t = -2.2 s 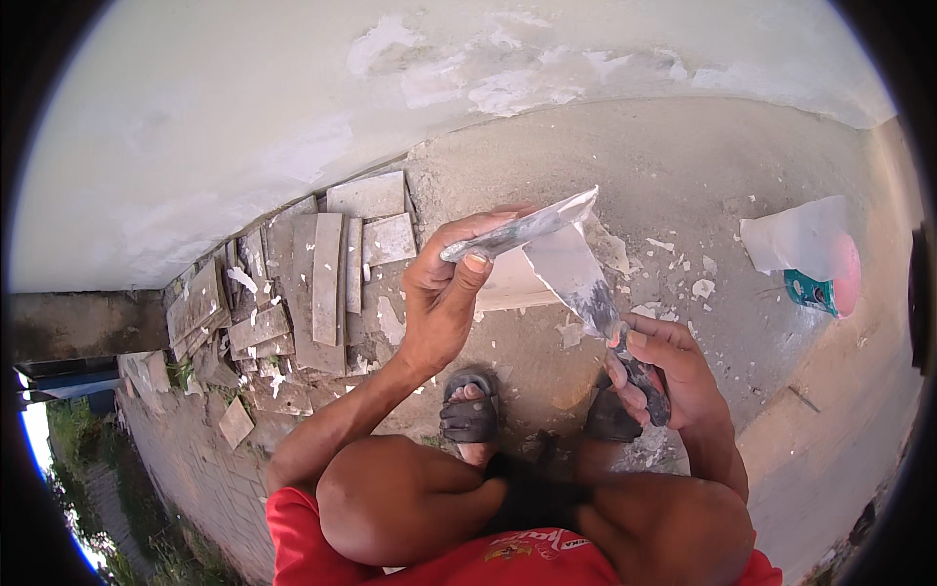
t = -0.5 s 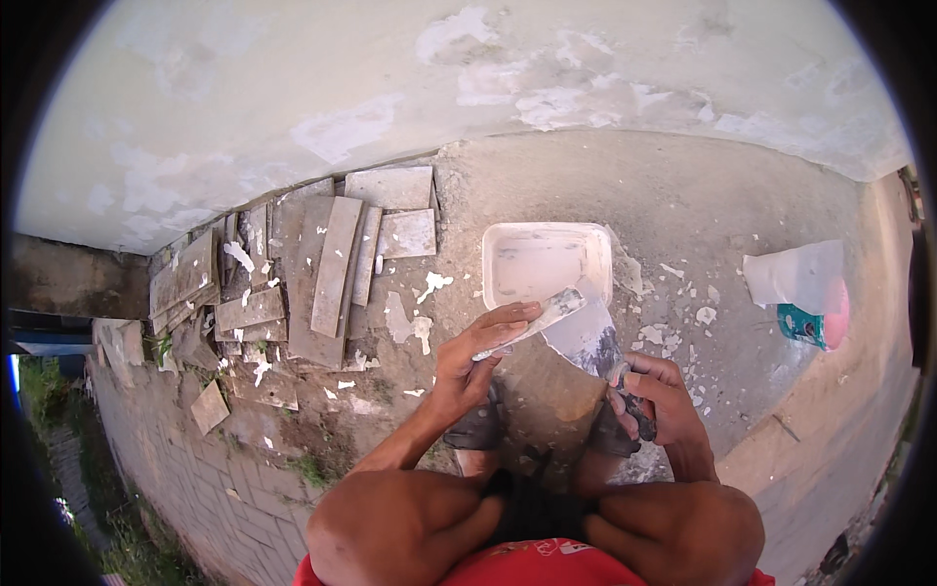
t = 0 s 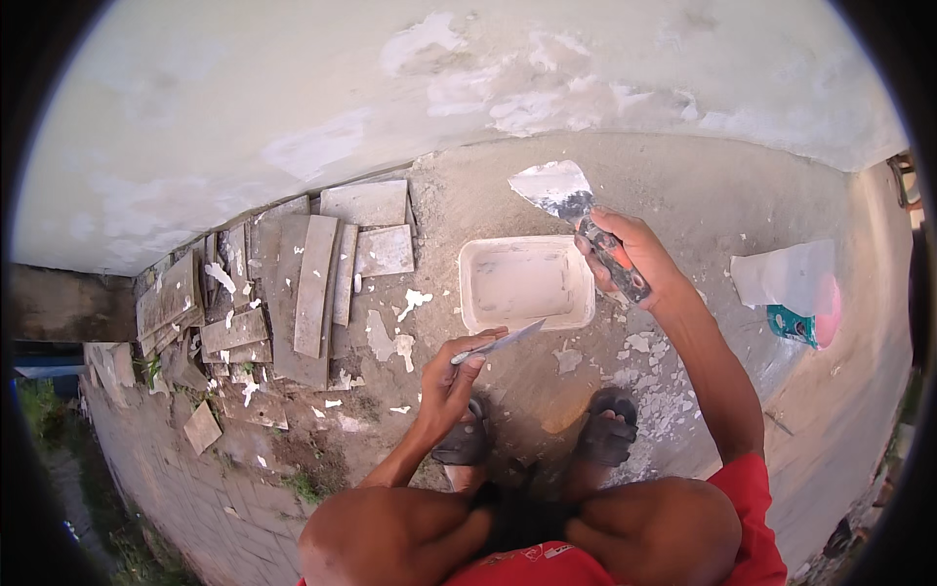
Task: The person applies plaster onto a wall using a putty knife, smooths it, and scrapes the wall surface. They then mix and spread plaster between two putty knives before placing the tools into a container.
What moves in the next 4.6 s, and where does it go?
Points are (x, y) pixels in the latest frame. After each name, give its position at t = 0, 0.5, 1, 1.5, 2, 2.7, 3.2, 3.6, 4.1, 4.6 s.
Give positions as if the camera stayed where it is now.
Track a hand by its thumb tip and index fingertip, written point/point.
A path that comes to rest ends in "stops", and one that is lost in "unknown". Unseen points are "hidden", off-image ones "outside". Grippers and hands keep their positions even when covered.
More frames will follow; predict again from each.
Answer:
putty knife with black and orange handle: (581, 220) (554, 139) (554, 152) (582, 128) (598, 123) (614, 132) (633, 195) (595, 157) (613, 107) (612, 164)
flat rectangular metal scraper blade: (498, 343) (486, 341) (492, 341) (482, 344) (476, 347) (479, 348) (467, 309) (467, 314) (469, 317) (461, 316)
left hand: (483, 356)/(490, 340) (466, 356)/(473, 343) (472, 354)/(479, 342) (462, 357)/(467, 347) (457, 357)/(462, 346) (457, 359)/(460, 350) (437, 308)/(442, 299) (437, 313)/(442, 306) (438, 316)/(442, 309) (428, 317)/(436, 309)
right hand: (599, 217)/(587, 226) (561, 127)/(552, 134) (569, 140)/(560, 148) (598, 121)/(581, 126) (614, 118)/(598, 121) (628, 130)/(612, 130) (645, 193)/(638, 200) (602, 152)/(595, 154) (616, 96)/(608, 101) (610, 155)/(609, 153)

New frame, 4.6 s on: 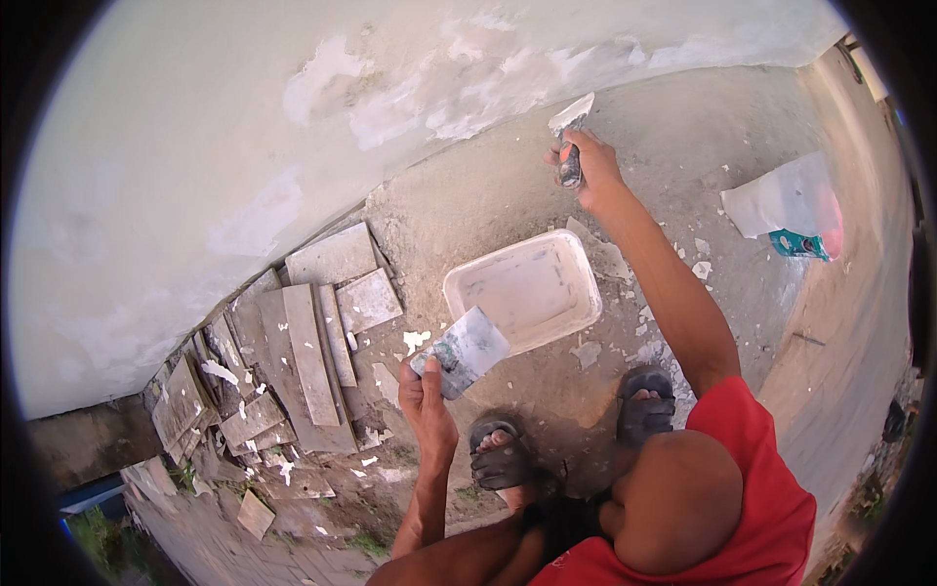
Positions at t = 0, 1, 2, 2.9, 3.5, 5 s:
putty knife with black and orange handle: (570, 138) (463, 169) (574, 316) (555, 319) (555, 319) (569, 312)
flat rectangular metal scraper blade: (463, 352) (438, 371) (486, 323) (494, 332) stops
left hand: (430, 363)/(435, 351) (408, 382)/(416, 376) (466, 341)/(449, 333) (550, 455)/(552, 448) unknown
right hand: (564, 130)/(562, 127) (469, 172)/(461, 166) (598, 333)/(584, 298) (630, 378)/(626, 377) (612, 394)/(609, 388) (587, 350)/(593, 311)

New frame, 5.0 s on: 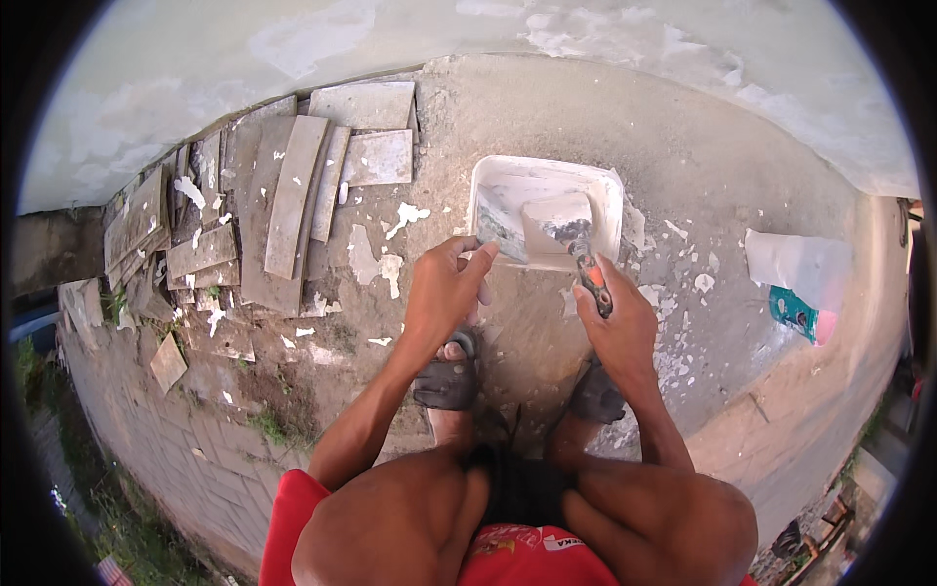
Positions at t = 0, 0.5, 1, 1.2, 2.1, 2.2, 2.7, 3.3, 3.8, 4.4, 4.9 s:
putty knife with black and orange handle: (577, 245) (610, 233) (609, 226) (609, 227) (609, 227) (609, 227) (550, 248) (564, 224) (579, 228) (609, 248) (552, 276)
flat rectangular metal scraper blade: (499, 227) (449, 185) (508, 132) (522, 135) (546, 140) (546, 137) (525, 131) (526, 140) stops
left hand: (486, 249)/(480, 259) (427, 198)/(422, 211) (485, 152)/(479, 156) (500, 160)/(486, 158) (536, 163)/(518, 166) (533, 158)/(515, 162) (503, 150)/(499, 155) (504, 149)/(500, 154) (509, 150)/(501, 155) (514, 150)/(502, 154) (520, 154)/(505, 155)
right hand: (577, 293)/(596, 258) (636, 266)/(642, 230) (645, 247)/(638, 240) (647, 248)/(638, 236) (654, 238)/(649, 231) (649, 239)/(644, 231) (595, 273)/(586, 257) (614, 257)/(598, 234) (624, 260)/(614, 245) (657, 260)/(637, 247) (582, 304)/(575, 277)

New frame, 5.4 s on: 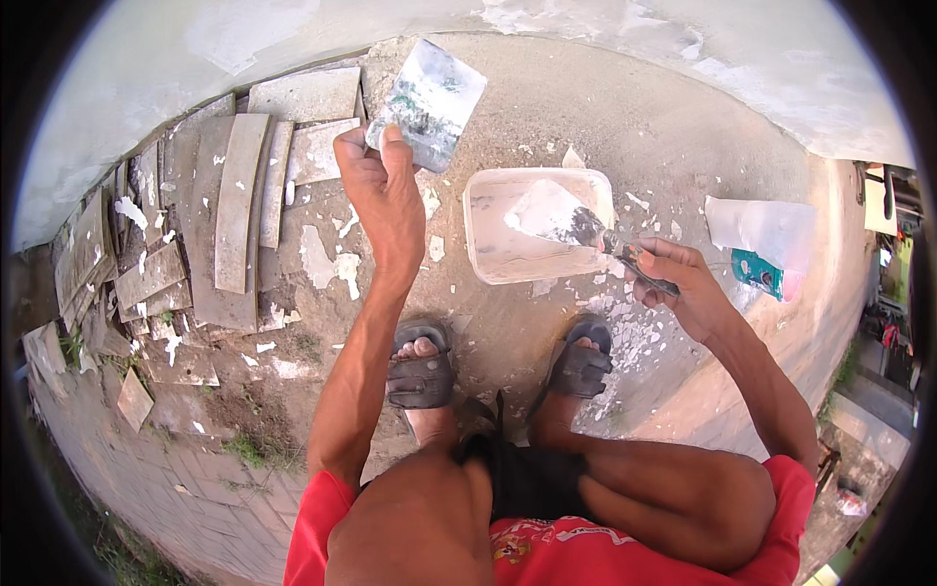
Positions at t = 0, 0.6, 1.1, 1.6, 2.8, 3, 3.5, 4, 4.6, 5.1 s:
putty knife with black and orange handle: (593, 234) (660, 194) (700, 169) (636, 196) (595, 109) (421, 86) (352, 66) (461, 29) (459, 26) (474, 8)
flat rectangular metal scraper blade: (427, 105) (508, 179) (504, 179) (516, 184) (402, 228) (453, 336) (478, 371) stops
left hand: (400, 131)/(391, 134) (461, 172)/(457, 155) (452, 174)/(449, 150) (465, 180)/(456, 159) (390, 256)/(364, 255) (427, 346)/(414, 336) (456, 373)/(447, 361) stops
right hand: (644, 259)/(625, 255) (713, 248)/(672, 208) (719, 235)/(706, 180) (665, 231)/(648, 193) (624, 193)/(580, 146) (443, 128)/(443, 135) (364, 92)/(358, 66) (458, 47)/(465, 38) (462, 41)/(473, 35) (472, 26)/(483, 19)

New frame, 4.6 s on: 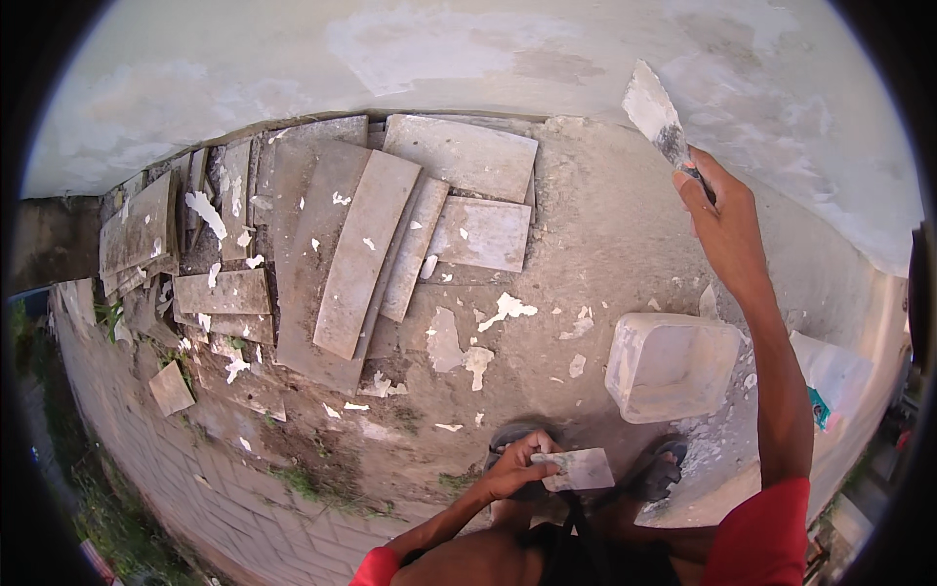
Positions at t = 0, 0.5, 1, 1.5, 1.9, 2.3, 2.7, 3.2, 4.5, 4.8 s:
putty knife with black and orange handle: (672, 144) (696, 133) (630, 117) (658, 100) (572, 100) (695, 157) (571, 111) (607, 174) (552, 148) (618, 115)
right hand: (679, 170)/(678, 154) (698, 163)/(695, 143) (646, 153)/(644, 128) (678, 136)/(672, 114) (605, 145)/(603, 115) (693, 192)/(693, 165) (595, 136)/(592, 114) (619, 207)/(624, 185) (585, 185)/(585, 169) (641, 147)/(640, 133)

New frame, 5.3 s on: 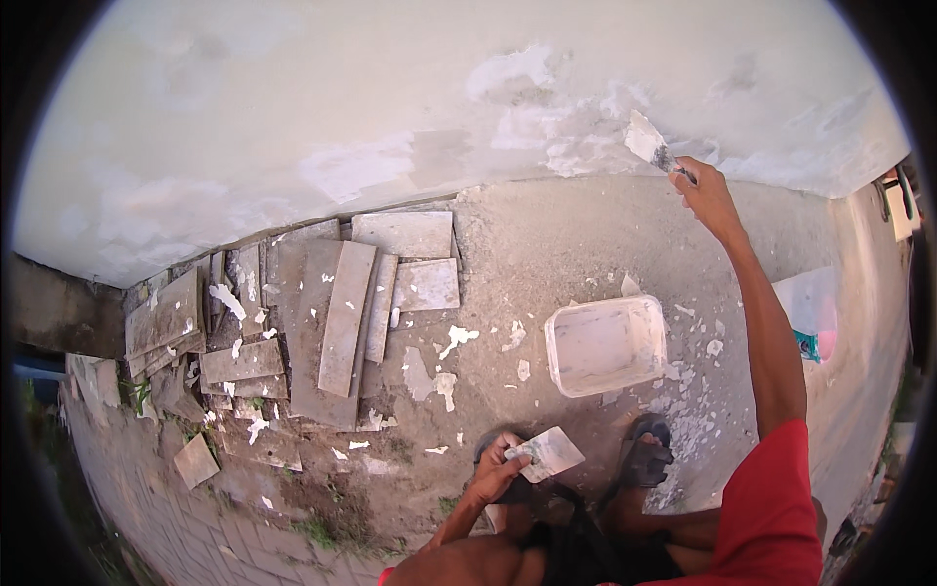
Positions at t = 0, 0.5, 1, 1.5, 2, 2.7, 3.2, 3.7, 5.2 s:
putty knife with black and orange handle: (663, 158) (578, 138) (677, 187) (560, 149) (518, 185) (566, 172) (531, 194) (450, 200) (441, 158)
flat rectangular metal scraper blade: (545, 454) (542, 451) (543, 451) (510, 455) (477, 455) (475, 454) (479, 452) (474, 449) (481, 443)
left hand: (527, 457)/(517, 450) (526, 454)/(516, 447) (524, 457)/(514, 448) (492, 461)/(479, 452) (462, 462)/(448, 457) (458, 463)/(443, 457) (461, 462)/(445, 456) (459, 458)/(442, 451) (465, 454)/(449, 446)
right hand: (672, 176)/(672, 172) (596, 151)/(595, 141) (677, 203)/(679, 200) (542, 168)/(586, 143) (504, 211)/(536, 181) (552, 170)/(556, 157) (510, 199)/(531, 184) (440, 205)/(482, 181) (443, 181)/(473, 130)

